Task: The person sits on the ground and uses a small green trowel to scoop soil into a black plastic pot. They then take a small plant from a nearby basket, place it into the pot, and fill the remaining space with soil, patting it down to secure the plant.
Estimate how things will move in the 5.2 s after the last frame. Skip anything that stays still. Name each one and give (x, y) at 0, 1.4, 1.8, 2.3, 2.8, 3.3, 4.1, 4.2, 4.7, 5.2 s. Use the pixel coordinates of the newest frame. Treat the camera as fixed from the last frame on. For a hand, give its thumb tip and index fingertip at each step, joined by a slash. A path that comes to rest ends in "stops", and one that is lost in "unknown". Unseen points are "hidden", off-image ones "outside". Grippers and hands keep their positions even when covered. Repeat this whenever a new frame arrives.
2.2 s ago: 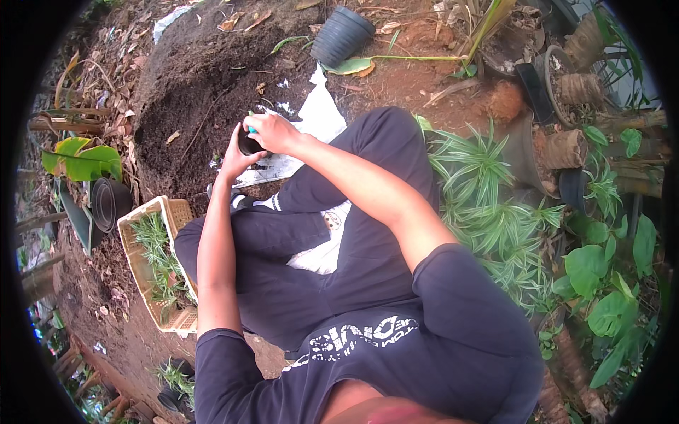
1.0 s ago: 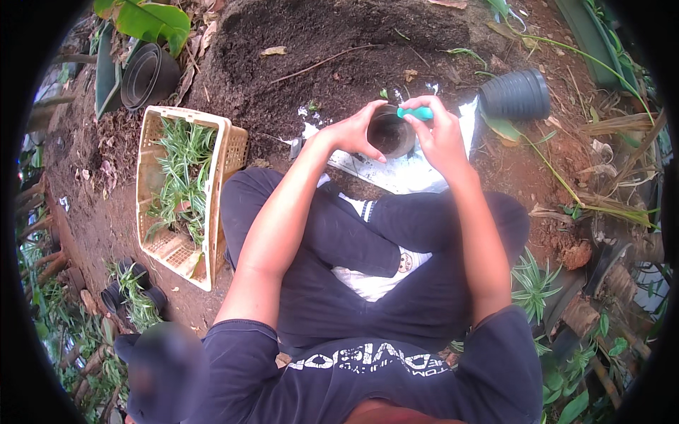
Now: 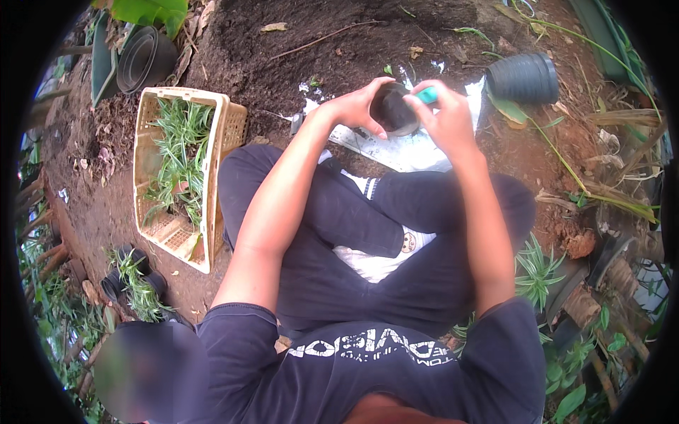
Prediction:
small trowel with green handle: (414, 100) (411, 95) (409, 94) (409, 100) (406, 111) (407, 98) (460, 83) (444, 68) (406, 50) (462, 78)
right hand: (408, 100)/(416, 93) (413, 96)/(418, 84) (413, 92)/(416, 87) (412, 102)/(415, 93) (411, 115)/(411, 107) (407, 98)/(414, 90) (474, 90)/(476, 86) (454, 74)/(458, 69) (412, 55)/(414, 52) (475, 89)/(472, 80)

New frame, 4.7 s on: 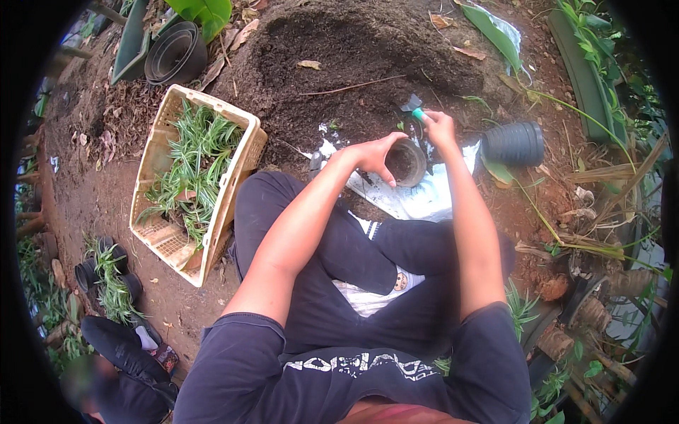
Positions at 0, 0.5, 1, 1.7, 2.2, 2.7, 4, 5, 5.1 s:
small trowel with green handle: (416, 110) (463, 144) (428, 158) (420, 155) (420, 155) (416, 163) stops
right hand: (421, 116)/(422, 113) (473, 154)/(471, 145) (433, 159)/(441, 151) (424, 156)/(428, 149) (425, 159)/(426, 152) (422, 167)/(423, 159) (418, 162)/(424, 156) (424, 162)/(426, 154) (424, 163)/(425, 155)

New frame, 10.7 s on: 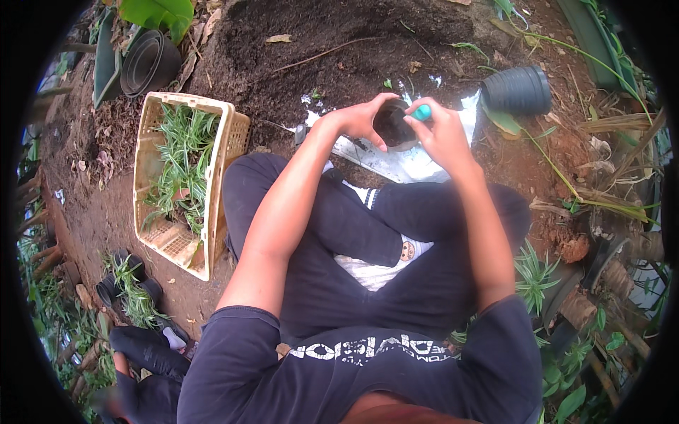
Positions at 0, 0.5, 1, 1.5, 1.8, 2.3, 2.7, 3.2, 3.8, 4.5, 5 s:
small trowel with green handle: (413, 114) (420, 112) (407, 115) (407, 116) (414, 114) (406, 122) (428, 112) (439, 140) (421, 76) (403, 66) (460, 103)
right hand: (412, 120)/(416, 113) (418, 112)/(424, 110) (408, 118)/(410, 114) (405, 118)/(406, 112) (416, 117)/(415, 109) (406, 124)/(407, 116) (424, 114)/(427, 108) (456, 149)/(461, 145) (431, 87)/(433, 79) (415, 76)/(413, 73) (473, 115)/(469, 108)

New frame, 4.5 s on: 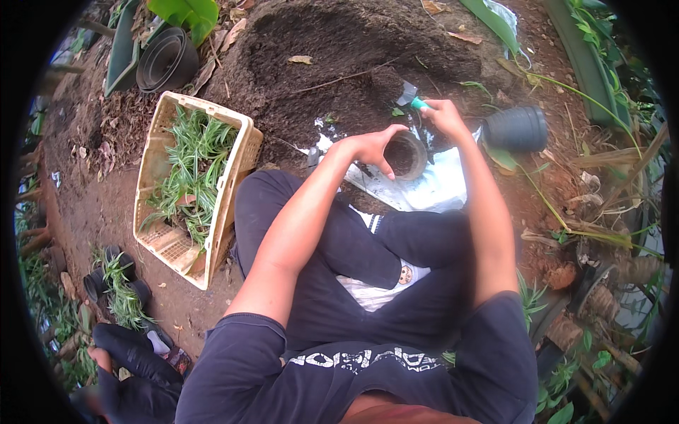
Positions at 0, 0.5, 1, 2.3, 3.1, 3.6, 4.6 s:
small trowel with green handle: (412, 100) (462, 139) (429, 148) (423, 145) (424, 144) (415, 151) (427, 150)
right hand: (422, 110)/(420, 107) (473, 150)/(470, 144) (435, 153)/(443, 146) (429, 149)/(433, 141) (428, 150)/(431, 142) (419, 154)/(423, 146) (426, 148)/(432, 142)

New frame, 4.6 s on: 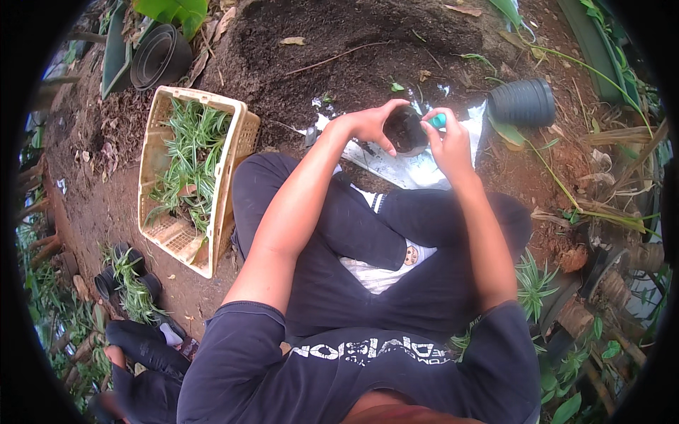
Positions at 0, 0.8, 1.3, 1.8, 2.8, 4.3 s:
right hand: (426, 122)/(432, 116) (422, 122)/(426, 117) (419, 132)/(421, 126) (419, 130)/(421, 124) (422, 124)/(425, 118) (426, 128)/(430, 123)

